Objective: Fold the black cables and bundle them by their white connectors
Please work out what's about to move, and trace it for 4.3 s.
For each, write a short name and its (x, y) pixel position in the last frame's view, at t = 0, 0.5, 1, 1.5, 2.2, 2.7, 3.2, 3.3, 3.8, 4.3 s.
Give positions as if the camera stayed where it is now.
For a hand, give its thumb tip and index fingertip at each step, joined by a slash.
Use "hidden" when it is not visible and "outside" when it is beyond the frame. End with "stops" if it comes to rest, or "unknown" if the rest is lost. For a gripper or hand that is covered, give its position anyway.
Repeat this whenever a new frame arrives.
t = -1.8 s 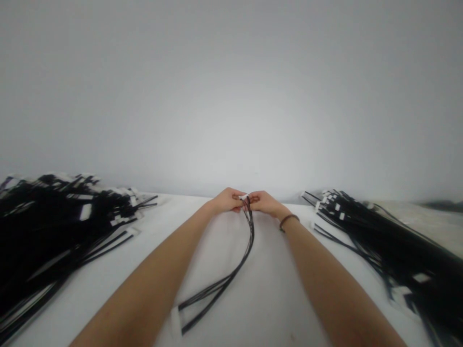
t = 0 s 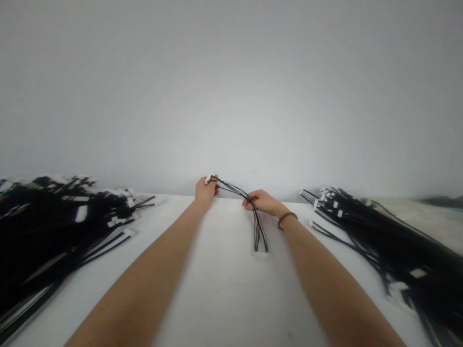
black cable with white connectors: (248, 198) (223, 192) (213, 196) (214, 205) (196, 219) (190, 222) (195, 227) (204, 229) (204, 255) (208, 255)
left hand: (218, 176)/(216, 180) (187, 174)/(189, 177) unknown
right hand: (248, 209)/(244, 205) (246, 207)/(245, 205) (240, 213)/(244, 211) (229, 223)/(221, 230) (198, 263)/(185, 286) (189, 277)/(184, 283) (196, 268)/(180, 274) (192, 244)/(181, 257) (228, 192)/(222, 197) (234, 189)/(233, 189)

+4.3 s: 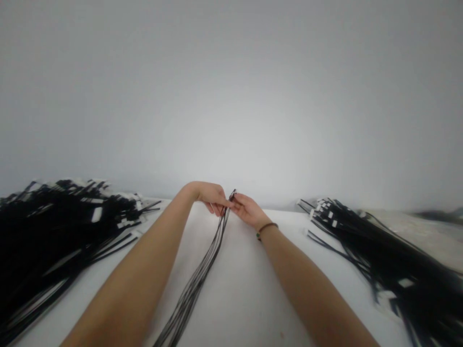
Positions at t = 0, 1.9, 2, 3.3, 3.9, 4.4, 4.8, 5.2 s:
black cable with white connectors: hidden hidden hidden (277, 208) (243, 184) (241, 186) (238, 180) (238, 179)
left hand: (234, 210)/(226, 214) (273, 241)/(276, 233) (286, 239)/(290, 232) (246, 199)/(248, 198) (219, 186)/(215, 187) (206, 187)/(204, 186) (197, 183)/(204, 182) (204, 183)/(207, 182)

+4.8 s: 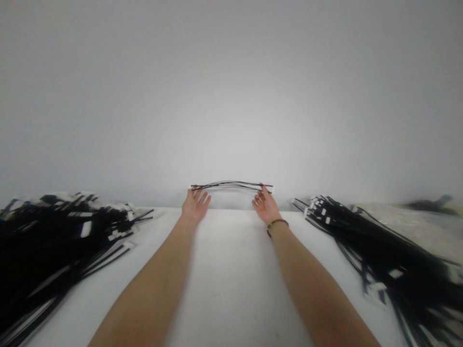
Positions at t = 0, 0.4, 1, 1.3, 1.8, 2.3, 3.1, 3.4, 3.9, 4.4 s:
black cable with white connectors: (231, 183) (232, 183) (240, 191) (241, 201) (240, 203) (232, 226) (230, 227) (235, 228) (232, 229) (229, 230)
left hand: (191, 189)/(197, 187) (198, 188)/(201, 187) (209, 195)/(213, 194) (218, 196)/(221, 196) (215, 194)/(218, 195) (230, 197)/(232, 202) (225, 199)/(226, 205) (227, 208)/(228, 209) stops
right hand: (263, 187)/(261, 185) (264, 187)/(262, 186) (265, 186)/(263, 185) (269, 187)/(266, 187) (266, 186)/(261, 187) (240, 201)/(244, 209) (237, 206)/(239, 206) (237, 206)/(239, 208) stops

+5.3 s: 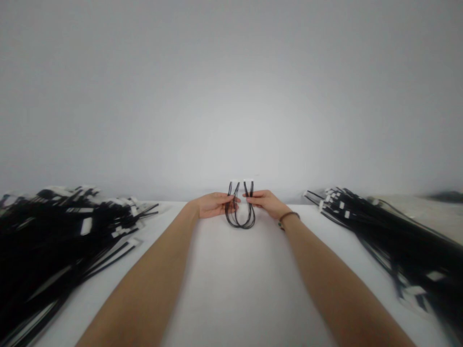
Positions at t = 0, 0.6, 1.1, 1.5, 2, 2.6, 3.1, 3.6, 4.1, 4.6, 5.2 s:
black cable with white connectors: (241, 227) (240, 225) (240, 224) (240, 225) (243, 225) (234, 217) (235, 205) (242, 213) (243, 220) (245, 223) (243, 228)
left hand: (233, 198)/(239, 201) (233, 196)/(239, 200) (233, 196)/(239, 199) (233, 196)/(239, 199) (243, 190)/(243, 193) (249, 184)/(243, 191) (225, 189)/(224, 188) (228, 192)/(230, 191) (234, 200)/(237, 197) (236, 203)/(240, 200) (237, 206)/(241, 203)
right hand: (247, 200)/(242, 196) (247, 200)/(242, 195) (247, 199)/(242, 195) (247, 199)/(243, 195) (248, 198)/(249, 195) (249, 194)/(245, 196) (250, 190)/(248, 196) (253, 193)/(249, 196) (248, 201)/(246, 198) (254, 192)/(248, 192) (247, 201)/(242, 200)

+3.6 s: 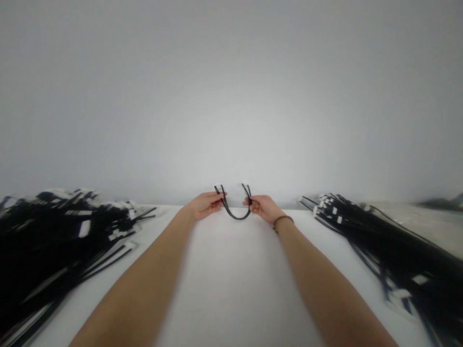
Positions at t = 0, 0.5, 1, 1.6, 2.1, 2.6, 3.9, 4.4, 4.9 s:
black cable with white connectors: (238, 218) (239, 224) (241, 228) (239, 233) stops
left hand: (225, 196)/(227, 196) (231, 204)/(234, 201) (233, 207)/(237, 205) stops
right hand: (249, 198)/(246, 200) (245, 206)/(243, 203) (250, 197)/(245, 197) (243, 206)/(239, 205) stops

